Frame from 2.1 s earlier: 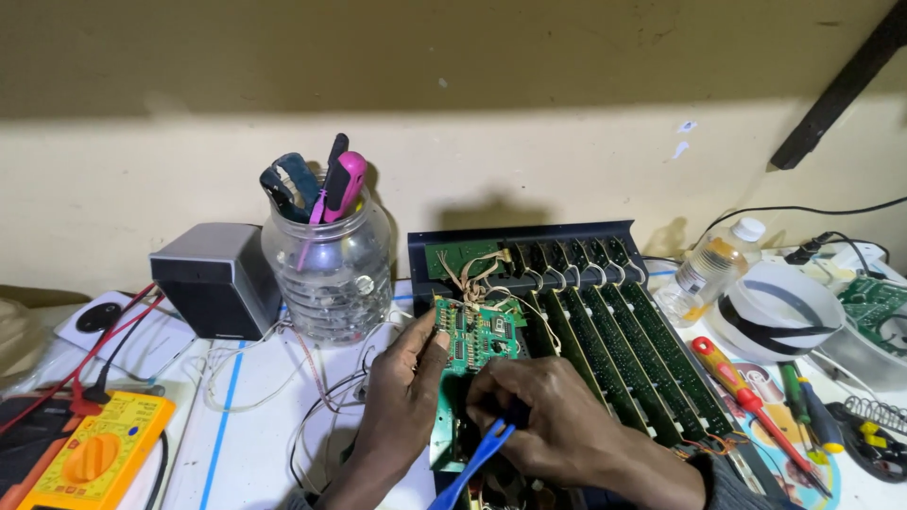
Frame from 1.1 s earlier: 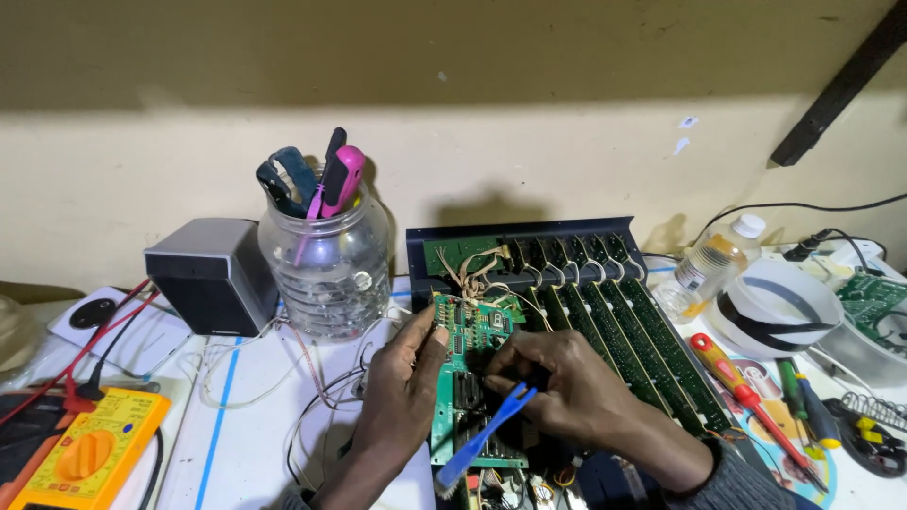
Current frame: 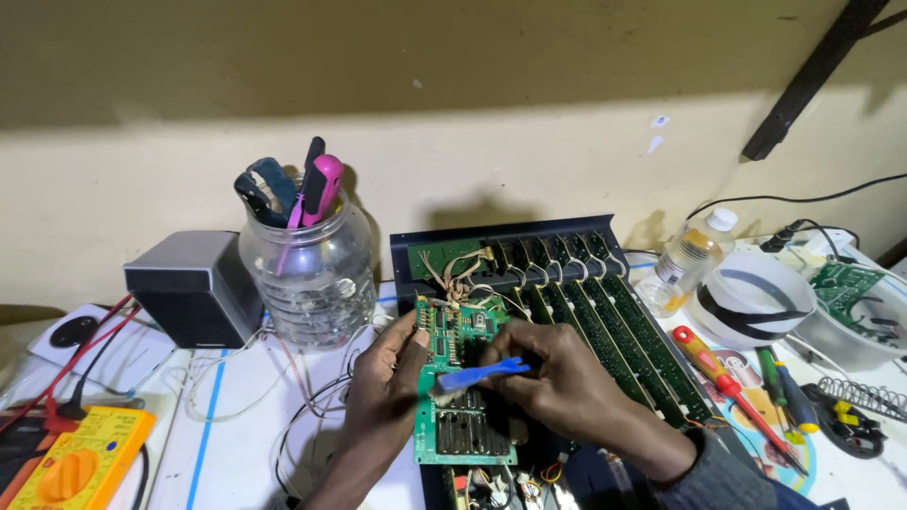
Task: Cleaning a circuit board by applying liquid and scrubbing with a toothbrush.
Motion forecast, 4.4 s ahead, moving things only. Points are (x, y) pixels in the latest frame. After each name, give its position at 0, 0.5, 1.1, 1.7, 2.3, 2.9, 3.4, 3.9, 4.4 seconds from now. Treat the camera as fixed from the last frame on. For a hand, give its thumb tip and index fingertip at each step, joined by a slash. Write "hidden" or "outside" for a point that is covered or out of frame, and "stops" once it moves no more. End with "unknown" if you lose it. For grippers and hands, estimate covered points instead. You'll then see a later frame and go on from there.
blue toothbrush: (485, 373) (486, 373) (486, 372) (488, 465) (478, 467) (476, 475) (475, 475) (470, 478) (456, 477)
right hand: (491, 381)/(488, 379) (487, 390)/(498, 385) (501, 381)/(504, 388) (504, 445)/(513, 454) (512, 427)/(496, 415) (468, 437)/(460, 429) (461, 431)/(453, 418) (454, 431)/(454, 427) (448, 425)/(450, 422)

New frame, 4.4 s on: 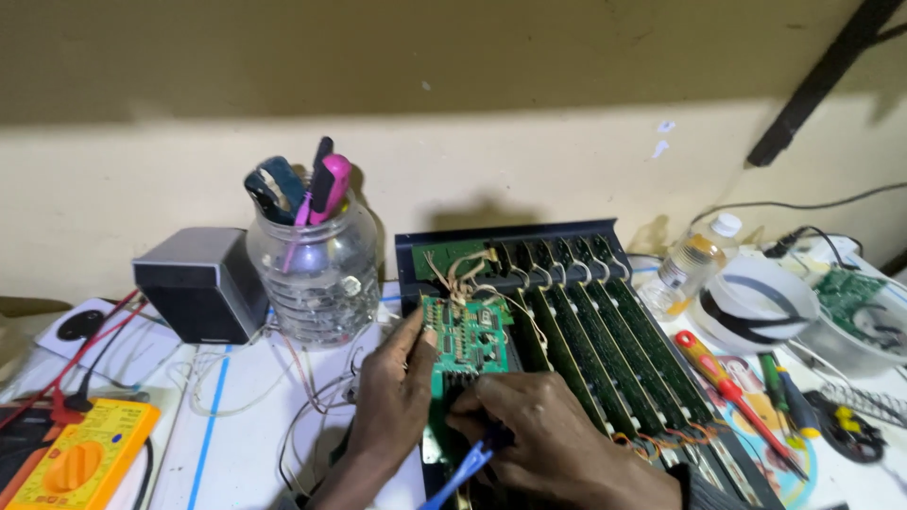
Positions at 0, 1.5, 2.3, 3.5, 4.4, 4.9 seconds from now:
blue toothbrush: (465, 472) (655, 368) (577, 464) (621, 487) (575, 454) (533, 456)
clear plastic bottle with white cap: (693, 266) (615, 361) (596, 372) (652, 387) (635, 357) (599, 352)
right hand: (457, 421)/(459, 418) (605, 397)/(634, 356) (627, 392)/(612, 401) (657, 409)/(628, 404) (636, 387)/(596, 360) (600, 374)/(563, 368)

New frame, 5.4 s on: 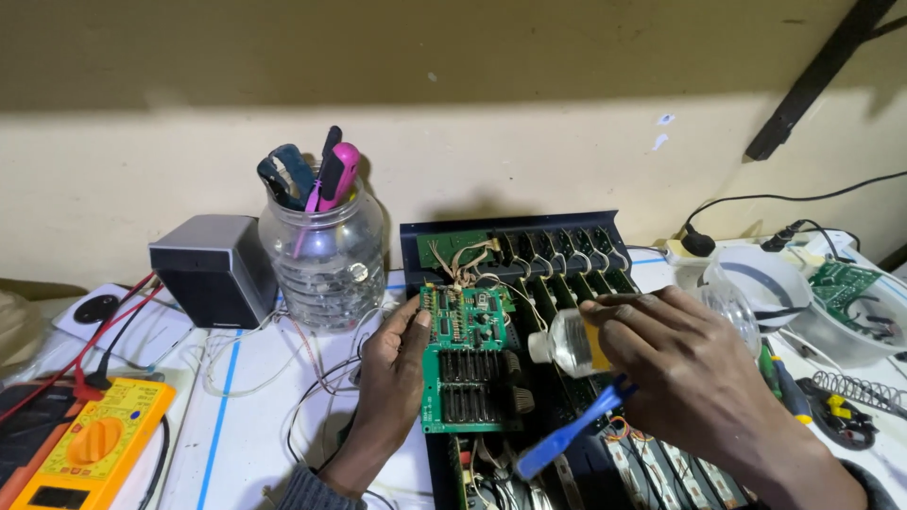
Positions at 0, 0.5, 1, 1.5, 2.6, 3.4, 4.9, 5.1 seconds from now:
blue toothbrush: (577, 426) (863, 220) (783, 217) (718, 259) (514, 357) (494, 379) (495, 392) (491, 392)
clear plastic bottle with white cap: (638, 331) (736, 245) (707, 255) (701, 259) stops
right hand: (629, 366)/(600, 335) (710, 253)/(808, 259) (691, 245)/(733, 239) (701, 260)/(675, 284) (506, 368)/(517, 372) (497, 364)/(501, 354) (491, 373)/(494, 377) (489, 373)/(483, 364)

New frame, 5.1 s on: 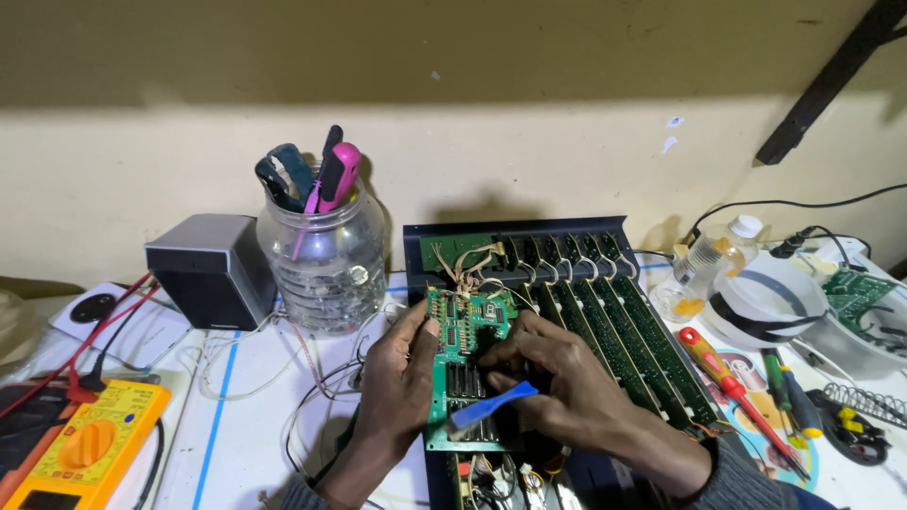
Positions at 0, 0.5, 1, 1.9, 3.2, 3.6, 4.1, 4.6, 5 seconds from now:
blue toothbrush: (496, 401) (479, 411) (471, 410) (468, 383) (493, 316) (495, 294) (499, 332) (519, 344) (509, 361)
right hand: (493, 381)/(488, 371) (477, 399)/(481, 402) (471, 398)/(449, 368) (467, 368)/(473, 363) (483, 322)/(486, 316) (477, 314)/(489, 311) (502, 336)/(501, 340) (513, 323)/(485, 326) (513, 332)/(482, 326)

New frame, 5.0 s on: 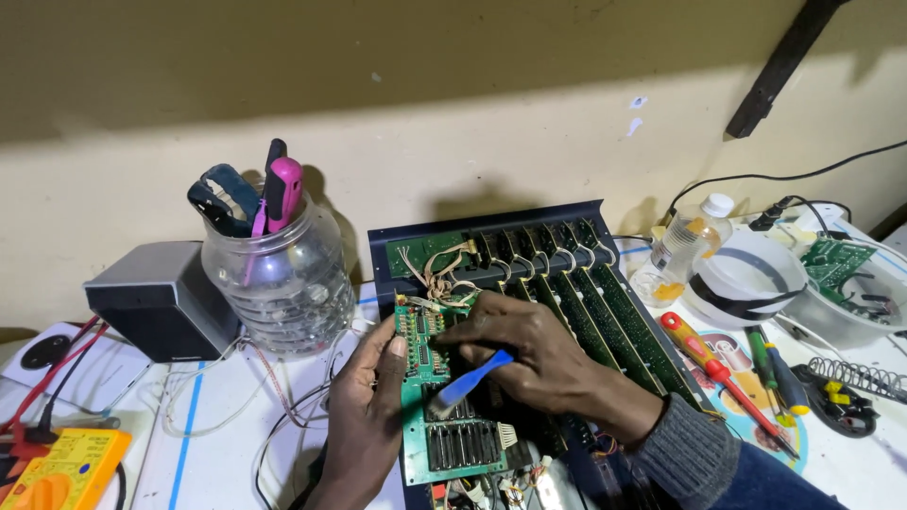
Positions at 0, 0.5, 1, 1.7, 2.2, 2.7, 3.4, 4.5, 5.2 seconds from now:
green circuit board with black sliders: (446, 388) (450, 395) (453, 398) (453, 396) (453, 396) (455, 398) stops
blue toothbrush: (473, 377) (512, 279) (471, 301) (470, 310) (468, 313) (467, 310) (478, 281) (457, 300) (445, 290)
left hand: (403, 344)/(394, 314) (403, 351)/(391, 317) (414, 359)/(400, 325) (410, 357)/(400, 321) (405, 352)/(404, 317) (408, 355)/(400, 325) (410, 353)/(403, 317) (412, 357)/(404, 325) (419, 356)/(407, 320)
right hand: (473, 347)/(445, 341) (489, 306)/(478, 308) (468, 317)/(462, 313) (467, 321)/(455, 315) (452, 336)/(451, 322) (458, 330)/(448, 313) (460, 314)/(454, 312) (450, 323)/(443, 318) (433, 315)/(447, 329)

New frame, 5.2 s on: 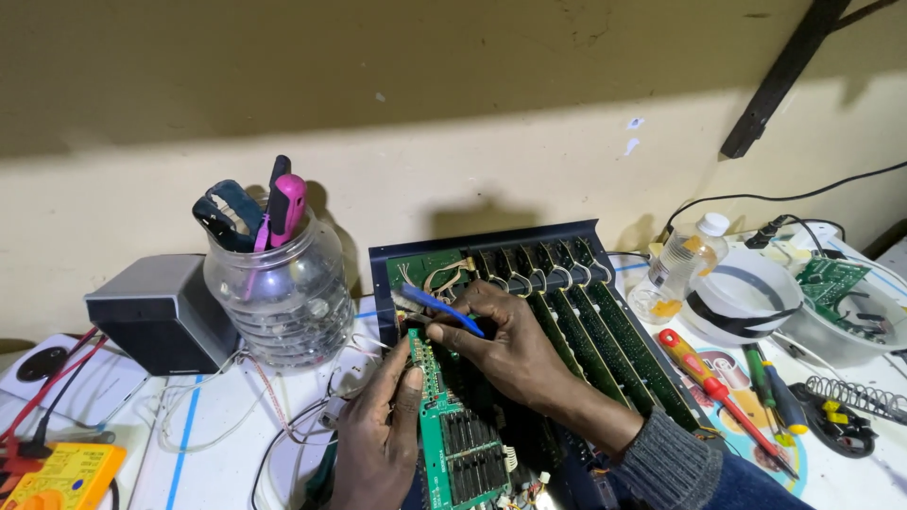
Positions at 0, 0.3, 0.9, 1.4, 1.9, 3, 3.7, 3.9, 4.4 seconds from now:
blue toothbrush: (445, 307) (447, 306) (464, 318) (483, 331) (461, 362) (481, 321) (476, 324) stops
left hand: (418, 373)/(406, 336) (418, 377)/(408, 338) (412, 374)/(406, 342) (408, 367)/(393, 335) (410, 366)/(399, 333) (402, 363)/(392, 335) stops
right hand: (432, 333)/(446, 346) (431, 334)/(438, 336) (444, 355)/(457, 362) (482, 375)/(480, 369) (460, 391)/(474, 391) (481, 352)/(489, 356) (470, 352)/(492, 355) (467, 354)/(487, 353) (471, 375)/(488, 352)

